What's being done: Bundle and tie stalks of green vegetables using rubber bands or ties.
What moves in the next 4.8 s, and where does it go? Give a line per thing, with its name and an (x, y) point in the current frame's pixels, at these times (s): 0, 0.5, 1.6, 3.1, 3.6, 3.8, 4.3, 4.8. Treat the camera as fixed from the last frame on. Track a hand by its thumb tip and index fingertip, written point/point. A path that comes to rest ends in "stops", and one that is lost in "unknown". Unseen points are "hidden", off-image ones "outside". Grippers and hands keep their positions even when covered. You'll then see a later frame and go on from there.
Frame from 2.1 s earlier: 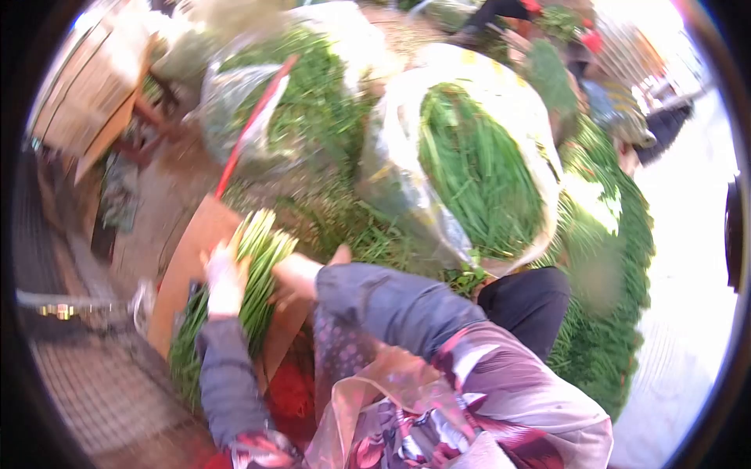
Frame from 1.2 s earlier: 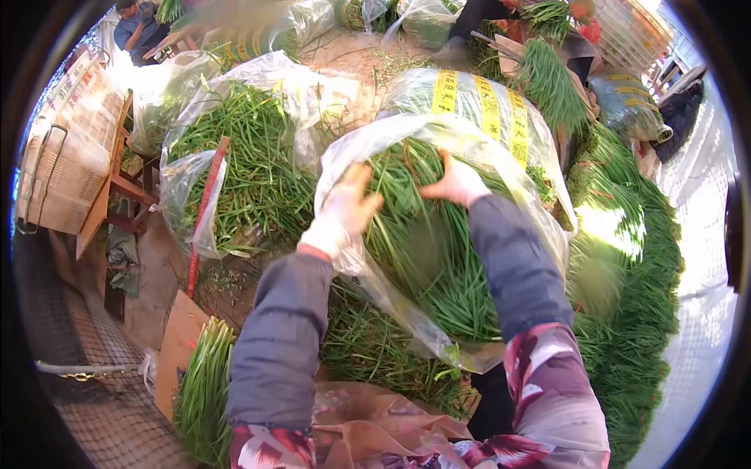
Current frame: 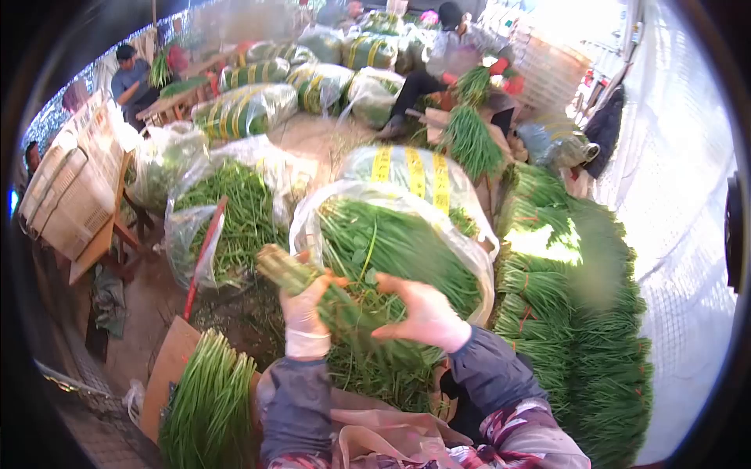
slim bunch of green chives: (329, 299) (396, 345) (316, 411) (292, 438) (306, 431) (300, 424) (287, 422) (323, 426)
left hand: (318, 286)/(300, 259) (384, 408)/(318, 349) outside/(288, 456) outside outside/(301, 464) outside/(298, 461) outside/(294, 464) (324, 465)/(314, 441)
right hand: (383, 334)/(392, 276) (373, 359)/(362, 349) (429, 307)/(423, 295) (394, 390)/(390, 385) (373, 332)/(337, 313) (333, 350)/(316, 339) (462, 281)/(454, 289) (368, 419)/(356, 424)

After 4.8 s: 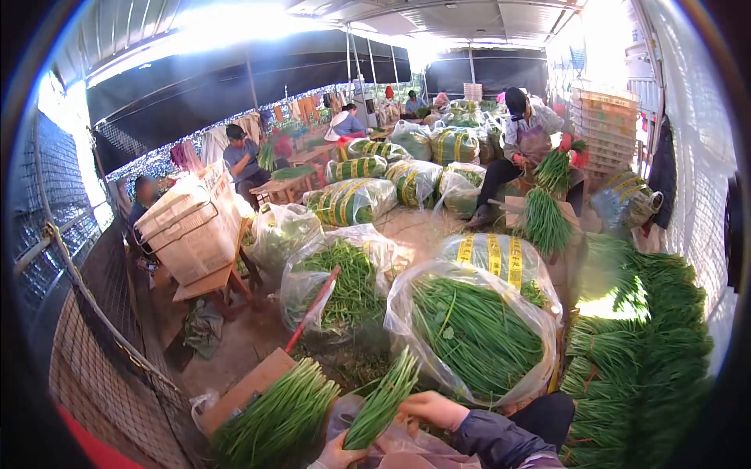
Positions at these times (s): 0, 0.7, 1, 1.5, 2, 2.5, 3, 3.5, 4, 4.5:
slim bunch of green chives: (381, 405) (417, 388) (406, 391) (415, 414) (384, 408) (372, 414) (354, 419) (358, 415) stops
left hand: (370, 449)/(369, 430) (392, 457)/(388, 428) (363, 414)/(345, 381) (406, 458)/(408, 448) (385, 451)/(381, 428) (382, 454)/(376, 424) (359, 458)/(358, 441) (364, 453)/(357, 427) (362, 458)/(361, 437) (361, 458)/(359, 444)
right hand: (415, 400)/(406, 408) (420, 382)/(398, 382) (398, 399)/(387, 381) (452, 335)/(437, 333) (402, 378)/(401, 370) (401, 390)/(407, 382) (476, 332)/(476, 335) (387, 384)/(388, 388) (402, 389)/(402, 384) (398, 376)/(396, 384)

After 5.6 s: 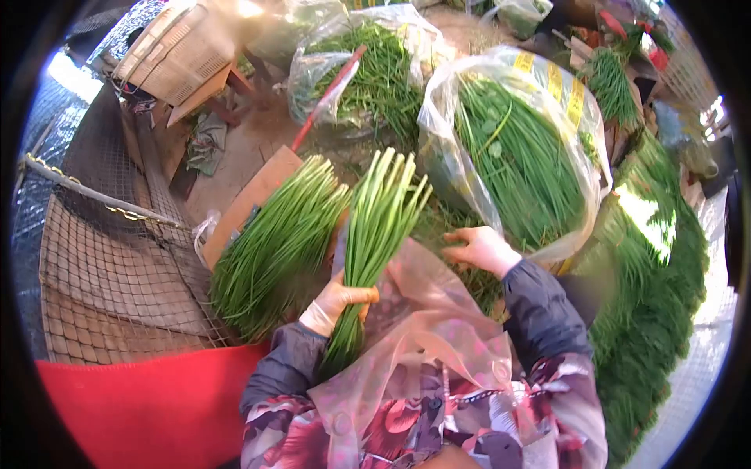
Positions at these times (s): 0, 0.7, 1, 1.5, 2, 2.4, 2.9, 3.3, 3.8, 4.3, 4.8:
slim bunch of green chives: (372, 237) (388, 247) (369, 211) (436, 226) (441, 250) (393, 243) (377, 250) (384, 251) (388, 251) (385, 243) (397, 254)
left hand: (376, 294)/(376, 288) (387, 306)/(388, 277) (380, 301)/(373, 255) (392, 267)/(351, 215) (426, 323)/(432, 294) (399, 313)/(399, 297) (374, 310)/(378, 300) (386, 312)/(385, 280) (388, 299)/(384, 263) (386, 295)/(377, 253) (393, 304)/(381, 255)
right hand: (442, 250)/(449, 236) (424, 208)/(429, 205) (467, 251)/(475, 233) (439, 230)/(405, 220) (490, 167)/(481, 156) (478, 175)/(477, 172) (478, 193)/(483, 191) (415, 210)/(418, 219) (469, 207)/(460, 207) (406, 271)/(413, 278) (415, 216)/(419, 178)

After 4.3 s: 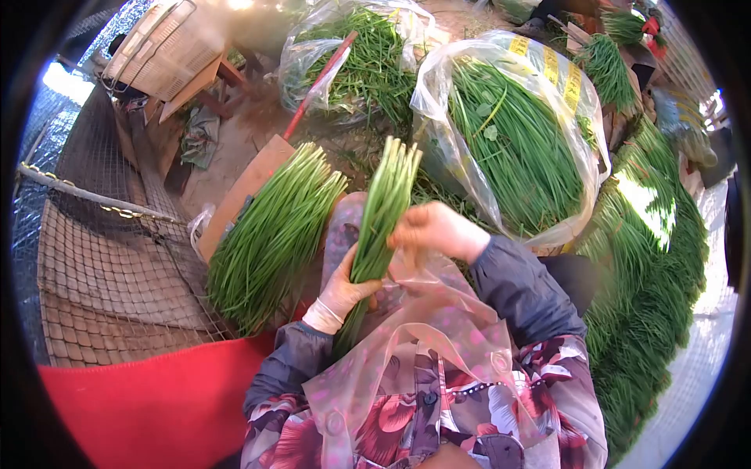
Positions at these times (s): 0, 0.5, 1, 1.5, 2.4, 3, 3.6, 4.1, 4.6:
slim bunch of green chives: (379, 229) (392, 239) (397, 251) (387, 238) (395, 235) (394, 236) (399, 237) (395, 234) (394, 234)
left hand: (382, 282)/(371, 238) (389, 291)/(376, 240) (389, 290)/(382, 242) (386, 280)/(381, 248) (396, 279)/(384, 238) (395, 276)/(378, 238) (387, 275)/(390, 259) stops
right hand: (400, 257)/(408, 265) (409, 199)/(413, 160) (420, 204)/(413, 192) (472, 211)/(465, 216) (399, 239)/(412, 217) (400, 243)/(405, 242) (458, 174)/(456, 174) (431, 193)/(436, 196) (431, 190)/(432, 189)

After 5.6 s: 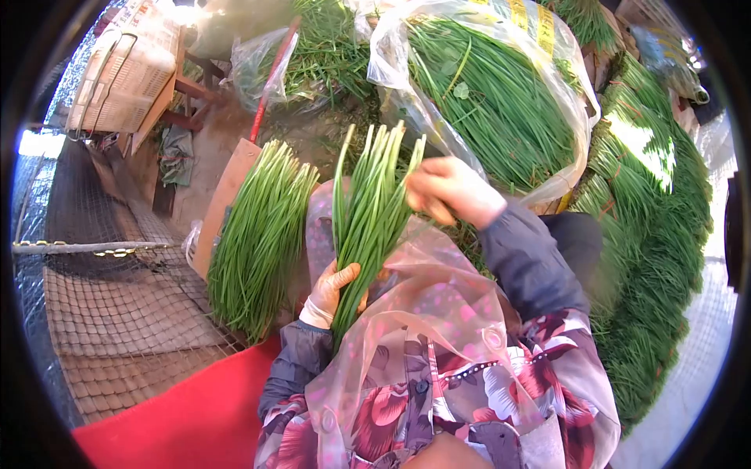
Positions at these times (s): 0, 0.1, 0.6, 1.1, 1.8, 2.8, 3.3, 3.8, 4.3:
slim bunch of green chives: (367, 223) (356, 228) (342, 225) (332, 235) (260, 223) (249, 222) (249, 222) (249, 222) hidden
left hand: (353, 259)/(371, 254) (343, 254)/(366, 255) (345, 271)/(359, 254) (340, 293)/(344, 261) (254, 237)/(244, 224) (297, 218)/(252, 186) (292, 225)/(254, 188) (289, 233)/(250, 195) (288, 233)/(251, 196)
right hand: (429, 199)/(435, 212) (459, 218)/(460, 213) (435, 254)/(426, 261) (415, 170)/(409, 179) (302, 178)/(309, 169) (328, 152)/(329, 145) (309, 198)/(317, 194) (294, 234)/(303, 213) (418, 163)/(421, 156)

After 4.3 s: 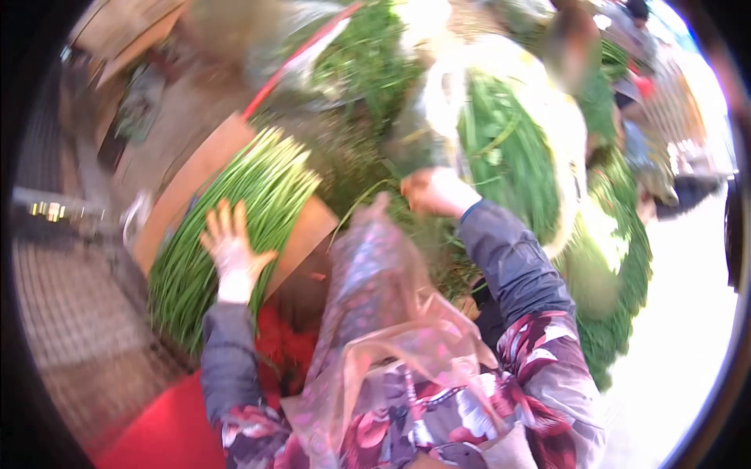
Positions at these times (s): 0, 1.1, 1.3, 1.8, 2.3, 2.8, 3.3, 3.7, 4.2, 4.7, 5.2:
thick bunch of green chives: hidden (498, 131) (506, 136) (518, 141) (636, 251) (523, 247) (538, 231) (494, 250) (474, 300) (395, 286) (374, 326)
left hand: (262, 270)/(227, 219) (436, 157)/(438, 143) (456, 149)/(460, 133) (456, 156)/(453, 143) (571, 222)/(584, 157) (519, 266)/(508, 222) (483, 312)/(435, 225) (471, 356)/(458, 292) (442, 390)/(448, 350) (356, 381)/(351, 342) (345, 404)/(334, 373)
right hand: (424, 222)/(426, 214) (493, 109)/(495, 86) (467, 118)/(472, 95) (524, 119)/(535, 97) (693, 239)/(690, 199) (577, 289)/(513, 231) (516, 283)/(503, 240) (462, 299)/(453, 266) (599, 241)/(563, 203) (445, 287)/(425, 262) (481, 234)/(477, 226)

